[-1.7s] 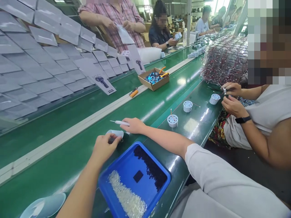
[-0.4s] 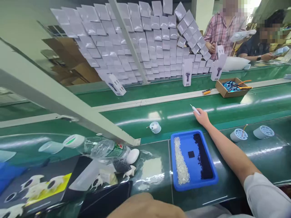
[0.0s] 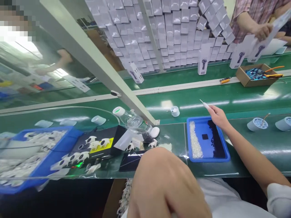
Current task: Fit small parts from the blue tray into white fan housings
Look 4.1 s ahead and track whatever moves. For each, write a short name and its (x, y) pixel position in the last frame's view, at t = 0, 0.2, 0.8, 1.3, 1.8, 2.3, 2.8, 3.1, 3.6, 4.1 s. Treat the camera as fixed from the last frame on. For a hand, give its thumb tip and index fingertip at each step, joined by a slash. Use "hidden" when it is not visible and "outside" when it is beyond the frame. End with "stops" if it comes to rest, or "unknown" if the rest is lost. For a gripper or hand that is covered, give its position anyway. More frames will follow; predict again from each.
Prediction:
white pen-shaped screwdriver: (207, 107) (204, 112) (204, 125) (211, 122) (215, 124) (212, 123) (216, 114) (217, 114) (205, 125) (207, 124)
white round fan housing: hidden hidden (165, 91) (166, 88) (173, 92) (178, 93) (199, 104) (202, 104) (195, 102) (189, 102)
right hand: (208, 106)/(204, 108) (206, 116)/(204, 114) (200, 125)/(202, 126) (207, 121)/(210, 124) (209, 120)/(215, 126) (207, 121)/(212, 127) (217, 116)/(217, 114) (218, 114)/(218, 112) (204, 124)/(202, 125) (202, 124)/(204, 126)

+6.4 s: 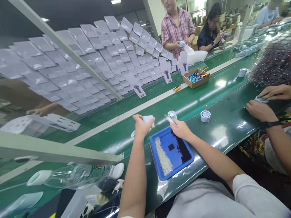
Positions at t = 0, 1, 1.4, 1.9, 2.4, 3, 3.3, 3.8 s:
white pen-shaped screwdriver: (171, 121) (164, 132) (164, 132) (173, 130) (173, 131) (171, 132) (170, 133) (168, 136)
white round fan housing: (148, 121) (176, 108) stops
white round fan housing: (134, 134) (134, 134) (134, 134) (132, 132) (110, 136) (107, 136) (108, 135) (110, 134)
white round fan housing: hidden (126, 125) (124, 130) (123, 135) stops
left hand: (155, 118)/(147, 116) (131, 125)/(124, 127) (131, 130)/(127, 130) (151, 126)/(150, 119) (142, 119)/(137, 114) (140, 115)/(128, 114) (141, 115)/(129, 115) (141, 112)/(134, 115)
right hand: (170, 124)/(168, 125) (160, 134)/(163, 132) (161, 134)/(164, 132) (168, 128)/(174, 131) (167, 129)/(173, 132) (165, 129)/(171, 133) (164, 132)/(170, 135) (163, 135)/(168, 137)

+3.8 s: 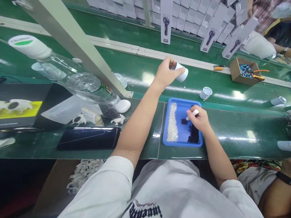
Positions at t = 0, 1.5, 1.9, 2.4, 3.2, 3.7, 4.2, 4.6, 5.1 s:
white pen-shaped screwdriver: (192, 114) (193, 110) hidden hidden (192, 104) (189, 108) (193, 111) (196, 112) (196, 114)
white round fan housing: (181, 72) (205, 94) (218, 111) (220, 108) (173, 87) (183, 90) (191, 93) stops
white round fan housing: (147, 79) (147, 79) (147, 79) (147, 79) (147, 79) (196, 81) (174, 57) (172, 58) (184, 68)
left hand: (182, 69)/(176, 67) (205, 80)/(194, 95) (223, 101)/(208, 115) (236, 96)/(211, 113) (176, 91)/(176, 84) (192, 86)/(191, 82) (177, 52)/(168, 57) (174, 50)/(166, 56) (185, 60)/(179, 64)
right hand: (189, 110)/(191, 116) (191, 111)/(185, 108) (184, 120)/(182, 116) (208, 120)/(201, 124) (190, 108)/(193, 106) (188, 107)/(186, 107) (190, 106)/(192, 110) (192, 105)/(195, 112) (189, 109)/(192, 114)

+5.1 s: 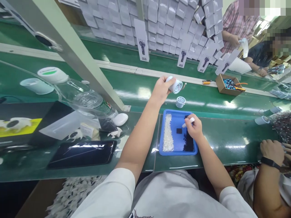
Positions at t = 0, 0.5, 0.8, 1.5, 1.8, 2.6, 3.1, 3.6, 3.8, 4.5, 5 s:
white pen-shaped screwdriver: (189, 122) (197, 111) (198, 111) (186, 114) (189, 116) (197, 113) (193, 112) (192, 115) (194, 118) (183, 119) (183, 119)
white round fan housing: (175, 85) (189, 96) (192, 97) (210, 97) (222, 98) (204, 95) (167, 87) (169, 91) (170, 92) (174, 99) (174, 99)
white round fan housing: (152, 100) (152, 100) (152, 100) (152, 100) (152, 100) (152, 100) (152, 100) (179, 99) (179, 85) (163, 81) (157, 80)
left hand: (175, 78)/(171, 81) (185, 91)/(183, 93) (188, 93)/(186, 95) (188, 90)/(180, 99) (192, 94)/(183, 102) (204, 99)/(199, 99) (171, 94)/(165, 90) (179, 107)/(180, 107) (181, 96)/(180, 94) (166, 83)/(162, 84) (166, 83)/(162, 84)
right hand: (182, 118)/(185, 123) (199, 111)/(197, 110) (200, 111)/(196, 109) (185, 116)/(180, 117) (190, 116)/(182, 119) (195, 114)/(188, 114) (191, 114)/(188, 112) (189, 116)/(194, 117) (190, 118)/(193, 117) (182, 117)/(181, 118) (182, 117)/(182, 119)

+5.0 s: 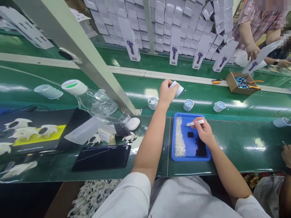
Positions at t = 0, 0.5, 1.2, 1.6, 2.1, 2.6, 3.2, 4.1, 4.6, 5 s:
white pen-shaped screwdriver: (195, 123) (194, 122) (201, 126) (200, 126) (209, 116) (208, 116) (210, 117) (201, 120) (203, 118) (199, 117)
white round fan housing: (176, 89) (177, 90) (181, 92) (186, 93) (197, 96) (204, 101) (204, 101) (247, 111) (223, 98) (209, 101)
left hand: (177, 86)/(173, 88) (178, 87)/(173, 89) (178, 88)/(173, 89) (180, 85)/(176, 88) (193, 92)/(188, 93) (201, 98)/(197, 98) (202, 99)/(198, 98) (204, 97)/(196, 105) (201, 95)/(187, 91) unknown
right hand: (194, 121)/(193, 122) (193, 121)/(193, 122) (197, 122)/(199, 127) (195, 123)/(198, 129) (210, 118)/(208, 116) (209, 117)/(207, 115) (211, 117)/(208, 115) (201, 122)/(192, 122) (200, 119)/(198, 124) (196, 119)/(193, 120)

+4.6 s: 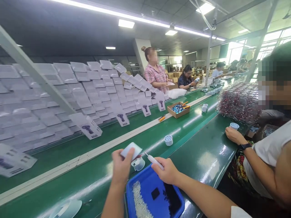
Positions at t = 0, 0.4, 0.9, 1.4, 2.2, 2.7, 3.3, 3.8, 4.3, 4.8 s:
white pen-shaped screwdriver: (155, 161) (154, 162) (158, 158) (159, 153) (169, 149) (170, 144) (171, 142) (154, 165) (149, 172) (152, 171)
white round fan housing: (131, 151) (136, 153) (139, 154) stops
white round fan housing: (138, 163) (138, 163) (147, 157) (138, 152) (121, 157) (124, 155) (127, 154) (136, 147) (134, 145) (132, 144)
right hand: (152, 166)/(154, 171) (151, 168)/(151, 170) (154, 162)/(153, 163) (156, 159)/(155, 159) (167, 149)/(168, 148) (166, 145)/(167, 147) (167, 145)/(167, 147) (150, 166)/(152, 163) (145, 175)/(148, 172) (148, 172)/(151, 172)

